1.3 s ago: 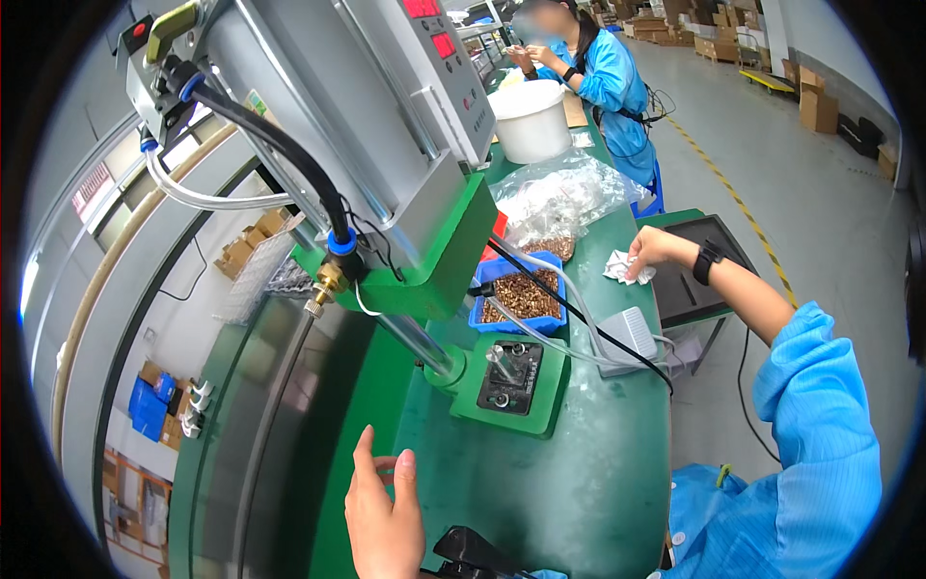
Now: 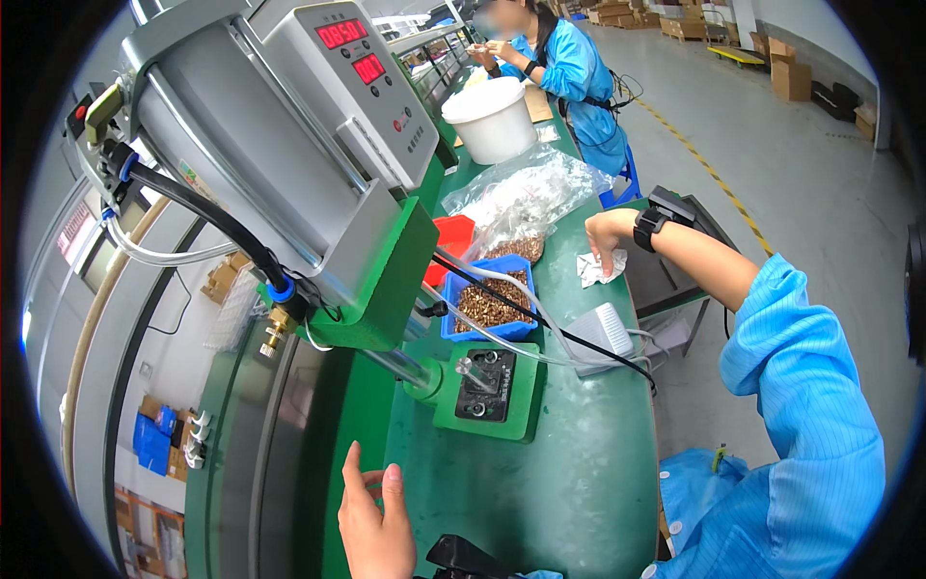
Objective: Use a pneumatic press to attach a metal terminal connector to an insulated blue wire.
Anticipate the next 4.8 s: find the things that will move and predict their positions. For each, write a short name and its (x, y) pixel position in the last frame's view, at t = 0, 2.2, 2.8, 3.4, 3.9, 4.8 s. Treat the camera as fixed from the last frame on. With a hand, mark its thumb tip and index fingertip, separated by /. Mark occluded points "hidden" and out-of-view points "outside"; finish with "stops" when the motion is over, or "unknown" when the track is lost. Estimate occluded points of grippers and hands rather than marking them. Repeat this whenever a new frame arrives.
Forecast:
crumpled white tissue: (599, 268) (549, 296) stops
grey pedal switch: (598, 337) (600, 337) (597, 295) stops
right hand: (609, 277)/(605, 257) (605, 361)/(586, 325) (601, 315)/(591, 279) (569, 310)/(559, 295) (585, 311)/(567, 308) (580, 264)/(571, 240)

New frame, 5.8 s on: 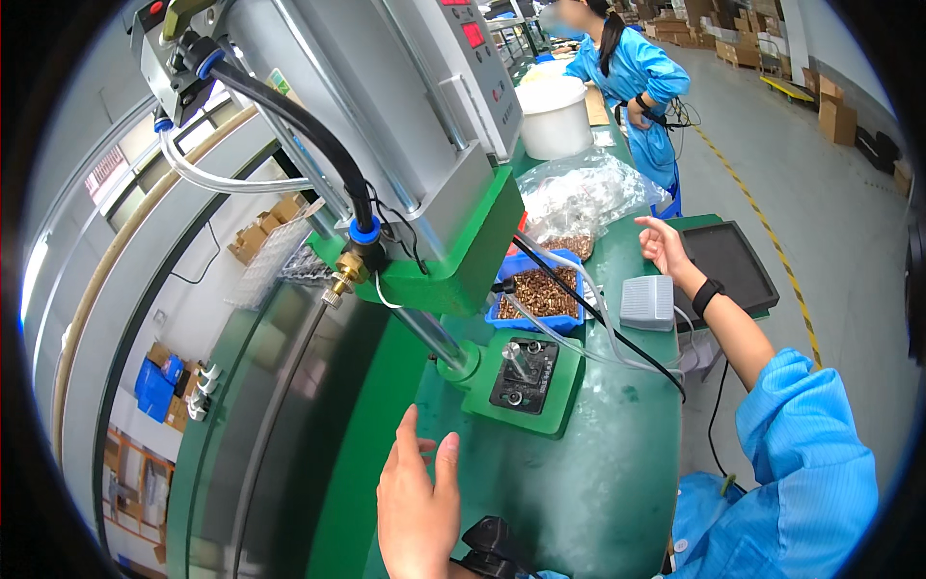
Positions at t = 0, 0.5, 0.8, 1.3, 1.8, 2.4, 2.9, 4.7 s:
left hand: (452, 438)/(412, 412) (457, 441)/(413, 414) (485, 445)/(423, 406) (491, 450)/(427, 408) (486, 449)/(422, 412) (484, 444)/(421, 412) (482, 443)/(420, 411) (480, 435)/(422, 410)

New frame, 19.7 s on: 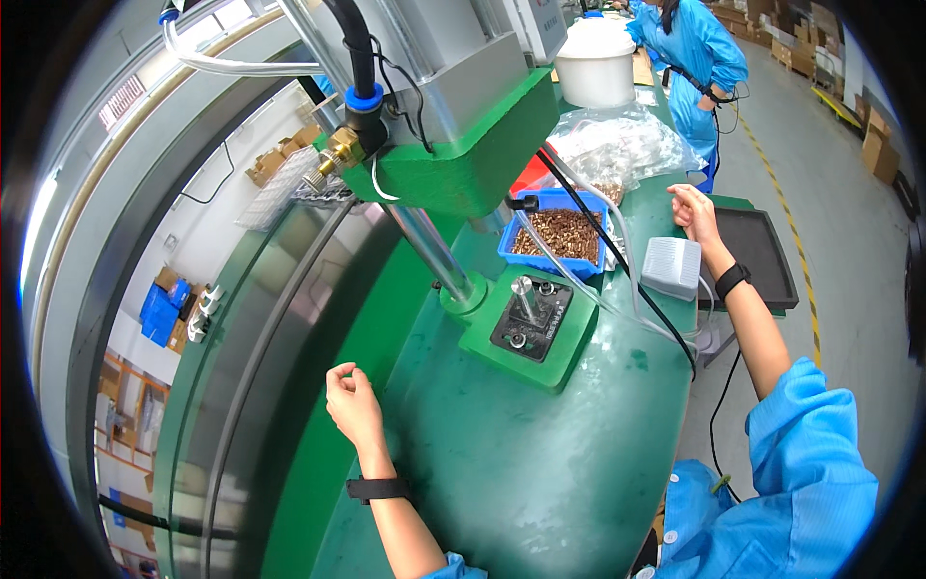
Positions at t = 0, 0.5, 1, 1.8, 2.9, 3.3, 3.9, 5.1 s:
left hand: (358, 370)/(355, 368) (383, 363)/(386, 363) (302, 400)/(302, 397) (333, 390)/(330, 388) (351, 406)/(349, 403) (354, 403)/(350, 401) (337, 397)/(322, 390) (313, 451)/(300, 446)

